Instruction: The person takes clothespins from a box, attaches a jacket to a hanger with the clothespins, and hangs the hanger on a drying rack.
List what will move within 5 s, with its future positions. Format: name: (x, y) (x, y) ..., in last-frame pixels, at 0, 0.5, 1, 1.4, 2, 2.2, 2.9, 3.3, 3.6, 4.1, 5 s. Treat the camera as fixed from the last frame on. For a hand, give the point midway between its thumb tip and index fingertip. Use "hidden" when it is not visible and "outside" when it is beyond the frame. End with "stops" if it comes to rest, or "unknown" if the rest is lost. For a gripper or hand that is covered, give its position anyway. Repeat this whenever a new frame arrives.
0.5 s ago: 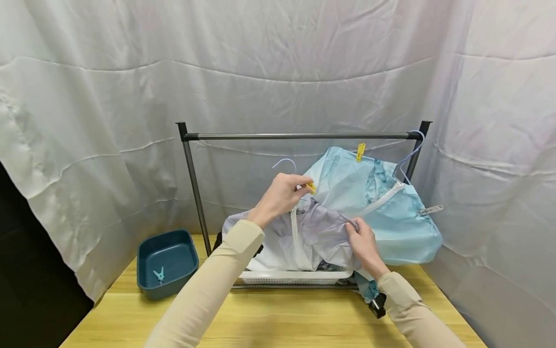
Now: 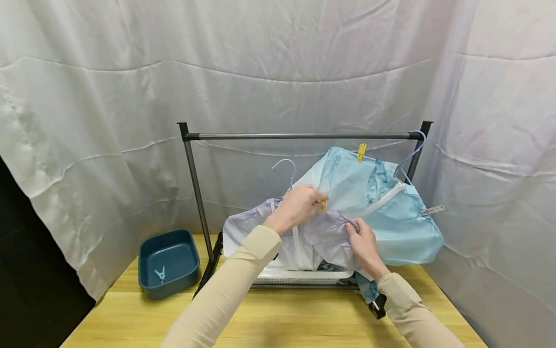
yellow clothespin: (323, 205) (321, 211) (326, 208) (329, 206) (333, 208) (333, 208) (336, 208) stops
left hand: (328, 205) (327, 208) (329, 208) (326, 203) (301, 208) (294, 211) (268, 221) (249, 228) (239, 233) (216, 240) (171, 264)

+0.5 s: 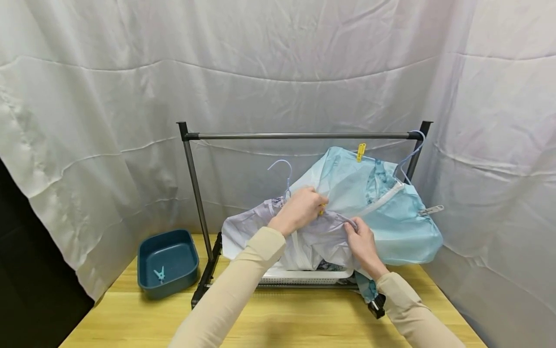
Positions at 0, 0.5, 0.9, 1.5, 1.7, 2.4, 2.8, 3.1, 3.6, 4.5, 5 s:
yellow clothespin: (321, 211) (325, 208) (328, 206) (332, 207) (332, 208) (335, 208) stops
left hand: (326, 208) (328, 208) (326, 202) (301, 208) (294, 211) (267, 221) (248, 228) (238, 233) (215, 240) (170, 264) (171, 268)
right hand: (347, 225) (347, 224) (349, 224) (352, 225) (353, 225) stops

